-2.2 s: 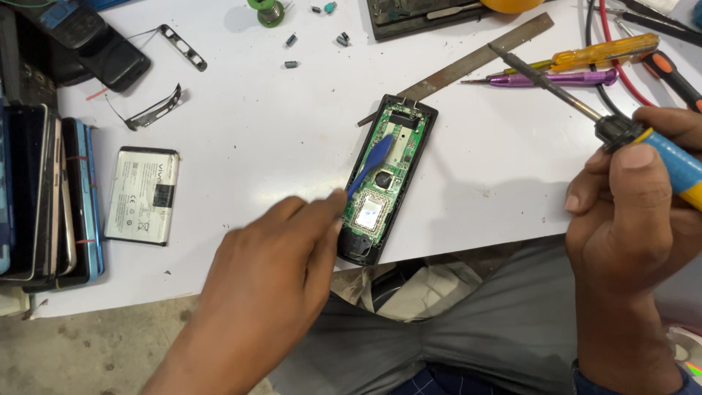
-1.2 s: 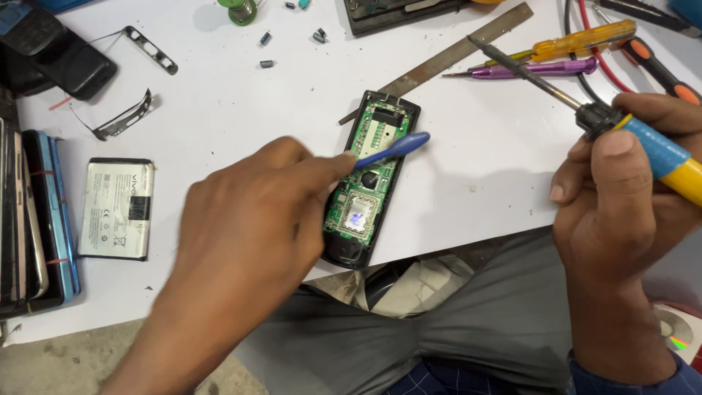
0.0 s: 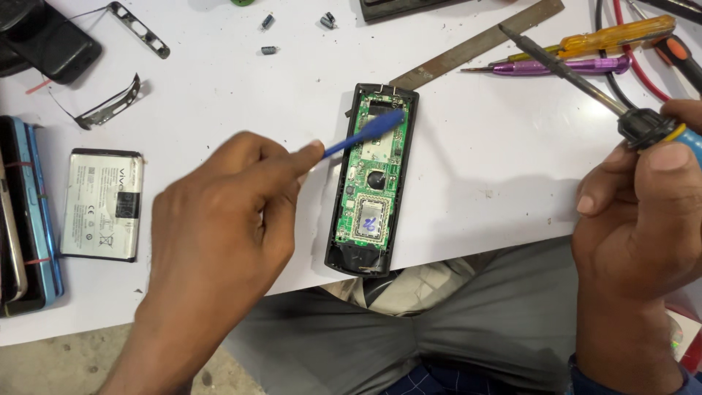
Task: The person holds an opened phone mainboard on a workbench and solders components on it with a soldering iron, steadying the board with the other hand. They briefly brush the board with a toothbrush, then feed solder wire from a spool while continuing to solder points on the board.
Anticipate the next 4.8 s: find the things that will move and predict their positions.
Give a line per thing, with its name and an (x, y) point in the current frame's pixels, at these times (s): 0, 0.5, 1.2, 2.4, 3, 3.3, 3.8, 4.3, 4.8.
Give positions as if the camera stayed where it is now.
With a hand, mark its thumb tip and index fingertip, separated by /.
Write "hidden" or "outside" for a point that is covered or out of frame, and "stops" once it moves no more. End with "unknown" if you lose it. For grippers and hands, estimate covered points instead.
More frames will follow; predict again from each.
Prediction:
blue and yellow soldering iron: (643, 127) (645, 127) (647, 120) (644, 225) (642, 228) (654, 227) (646, 226) (658, 229) (662, 220)
blue toothbrush: (321, 155) (328, 192) (324, 179) (397, 68) (408, 74) (407, 74) (404, 76) stops
opened black phone with green mainboard: (374, 179) (374, 179) (374, 179) (407, 178) (414, 182) (413, 181) stops
left hand: (285, 192)/(317, 164) (290, 212)/(323, 185) (297, 195)/(321, 171) (387, 137)/(361, 75) (385, 157)/(384, 83) (384, 156)/(382, 83) (379, 156)/(380, 84) stops
right hand: (666, 161)/(652, 125) (662, 162)/(652, 129) (670, 150)/(656, 119) (658, 244)/(656, 195) (658, 248)/(651, 196) (660, 245)/(653, 193) (657, 245)/(648, 195) (674, 248)/(655, 203) (679, 238)/(667, 195)

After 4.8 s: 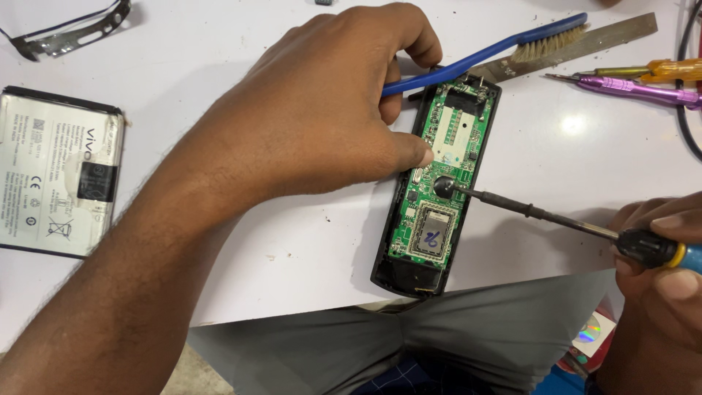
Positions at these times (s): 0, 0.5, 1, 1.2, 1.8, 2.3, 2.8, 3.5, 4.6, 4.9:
blue and yellow soldering iron: (645, 247) (645, 244) (650, 239) (642, 240) (620, 238) (628, 242) (696, 227) (694, 228) (663, 236) (651, 235)
blue toothbrush: (452, 70) (451, 72) (457, 71) (469, 80) (464, 82) (402, 47) (344, 169) (360, 133) (348, 195) (343, 150)
opened black phone with green mainboard: (440, 185) (439, 186) (439, 188) (441, 190) (439, 191) (428, 193) stops
left hand: (412, 156)/(420, 76) (411, 156)/(420, 76) (410, 154)/(429, 80) (412, 151)/(437, 77) (410, 154)/(438, 77) (380, 72)/(366, 94) (347, 187)/(320, 175) (354, 142)/(343, 128) (344, 201)/(341, 178) (341, 159)/(330, 150)
right hand: (656, 264)/(654, 224) (662, 261)/(661, 219) (661, 257)/(654, 218) (651, 253)/(648, 213) (636, 255)/(636, 211) (648, 261)/(642, 211) (692, 255)/(669, 237) outside/(669, 245) (684, 262)/(668, 232) (673, 260)/(663, 229)

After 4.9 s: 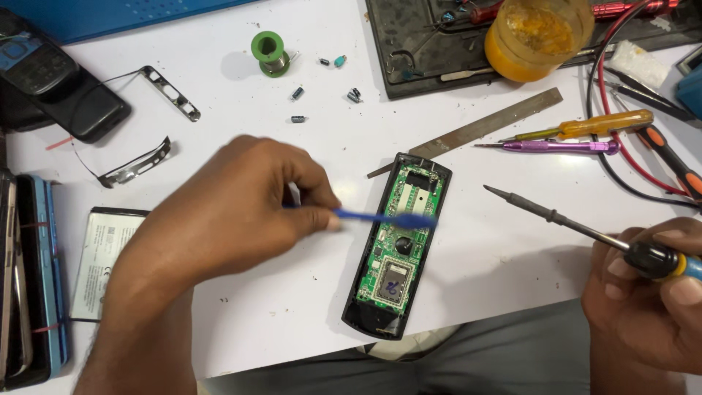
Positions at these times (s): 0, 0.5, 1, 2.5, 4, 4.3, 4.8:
blue and yellow soldering iron: (649, 259) (647, 252) (634, 233) (590, 190) (553, 195) (582, 177) (554, 113)
blue toothbrush: (335, 213) (340, 231) (328, 151) (317, 81) (280, 203) stops
thin white wire bundle: hidden hidden hidden hidden hidden (429, 96) (453, 164)
left hand: (333, 221)/(325, 214) (341, 240)/(333, 229) (326, 159)/(320, 153) (319, 100)/(335, 124) outside (412, 76)/(419, 96) (440, 149)/(445, 166)
right hand: (677, 283)/(660, 252) (676, 272)/(657, 237) (681, 255)/(644, 238) (618, 195)/(617, 185) (550, 230)/(567, 192) (546, 208)/(575, 181) (482, 168)/(549, 116)

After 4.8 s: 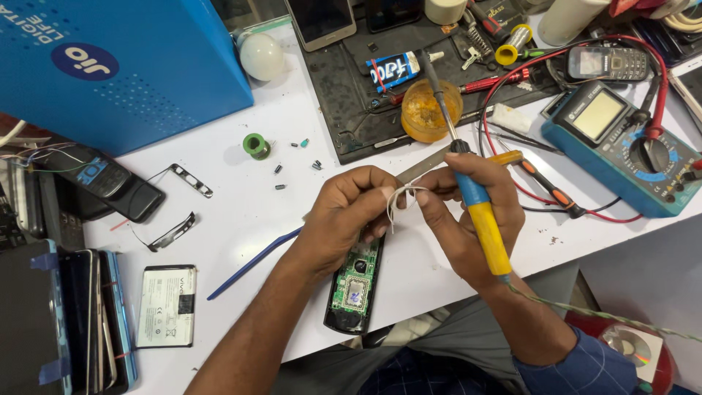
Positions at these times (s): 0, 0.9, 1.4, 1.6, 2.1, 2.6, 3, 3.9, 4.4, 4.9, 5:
blue and yellow soldering iron: (461, 154) (447, 159) (469, 155) (459, 158) (468, 169) (454, 174) (476, 162) (490, 154) (510, 148) (499, 153) (497, 152)
thin white wire bundle: (399, 197) (409, 200) (398, 218) (402, 210) (381, 215) (396, 226) (385, 201) (372, 183) (395, 87) (396, 92) (397, 93)
left hand: (387, 188)/(396, 198) (398, 199)/(405, 194) (403, 198)/(402, 203) (405, 201)/(396, 216) (389, 191)/(384, 207) (409, 206)/(403, 209) (391, 182)/(382, 194) (396, 173)/(393, 179) (417, 83)/(407, 77) (411, 93)/(403, 87) (409, 95)/(403, 88)
right hand: (421, 198)/(456, 157) (425, 202)/(446, 163) (424, 207)/(463, 165) (421, 199)/(453, 171) (415, 215)/(462, 183) (420, 207)/(450, 187) (426, 210)/(475, 171) (442, 186)/(484, 165) (455, 174)/(505, 152) (445, 184)/(490, 166) (444, 185)/(490, 164)

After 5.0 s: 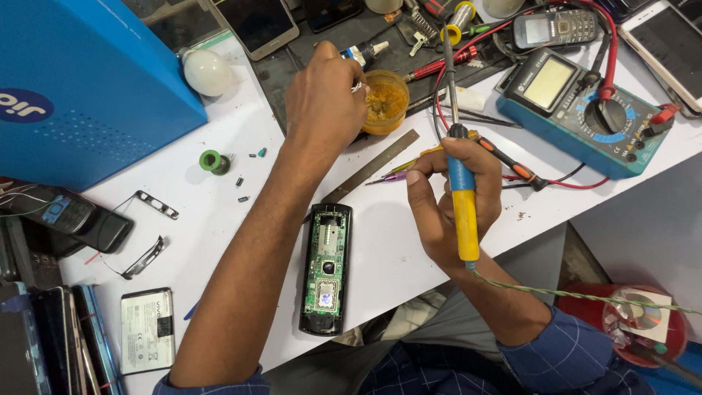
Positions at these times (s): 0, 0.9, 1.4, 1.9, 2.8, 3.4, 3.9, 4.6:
blue and yellow soldering iron: (457, 134) (452, 136) (450, 136) (451, 137) (474, 180) (459, 177) (461, 178) (474, 177)
thin white wire bundle: (358, 87) (351, 86) (349, 85) (336, 90) (229, 217) (188, 161) (237, 171) (286, 195)
green solder wire spool: (214, 162) (214, 162) (214, 162) (214, 162) (214, 162) (222, 154) (275, 165) (321, 190)
left hand: (369, 87)/(363, 81) (359, 92)/(354, 85) (361, 87)/(349, 80) (357, 88)/(347, 83) (259, 204)/(265, 204) (204, 142)/(210, 145) (259, 158)/(265, 163) (305, 189)/(316, 192)
right hand: (413, 174)/(451, 147) (409, 176)/(445, 147) (408, 176)/(443, 146) (427, 171)/(453, 135) (497, 185)/(488, 173) (481, 173)/(469, 171) (491, 172)/(469, 175) (517, 175)/(485, 195)

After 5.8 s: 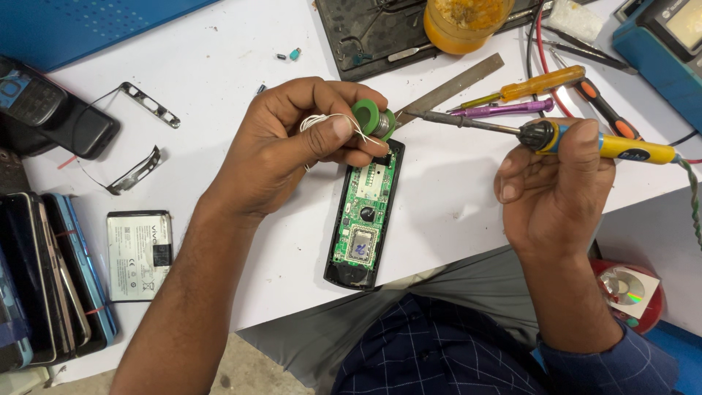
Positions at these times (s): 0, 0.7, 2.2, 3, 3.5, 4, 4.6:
left hand: (347, 120)/(354, 125) (351, 123)/(359, 126) (350, 123)/(359, 124) (356, 131)/(364, 129) stops
right hand: (595, 139)/(540, 160) (587, 146)/(544, 152) (587, 141)/(541, 153) (601, 137)/(547, 149) stops

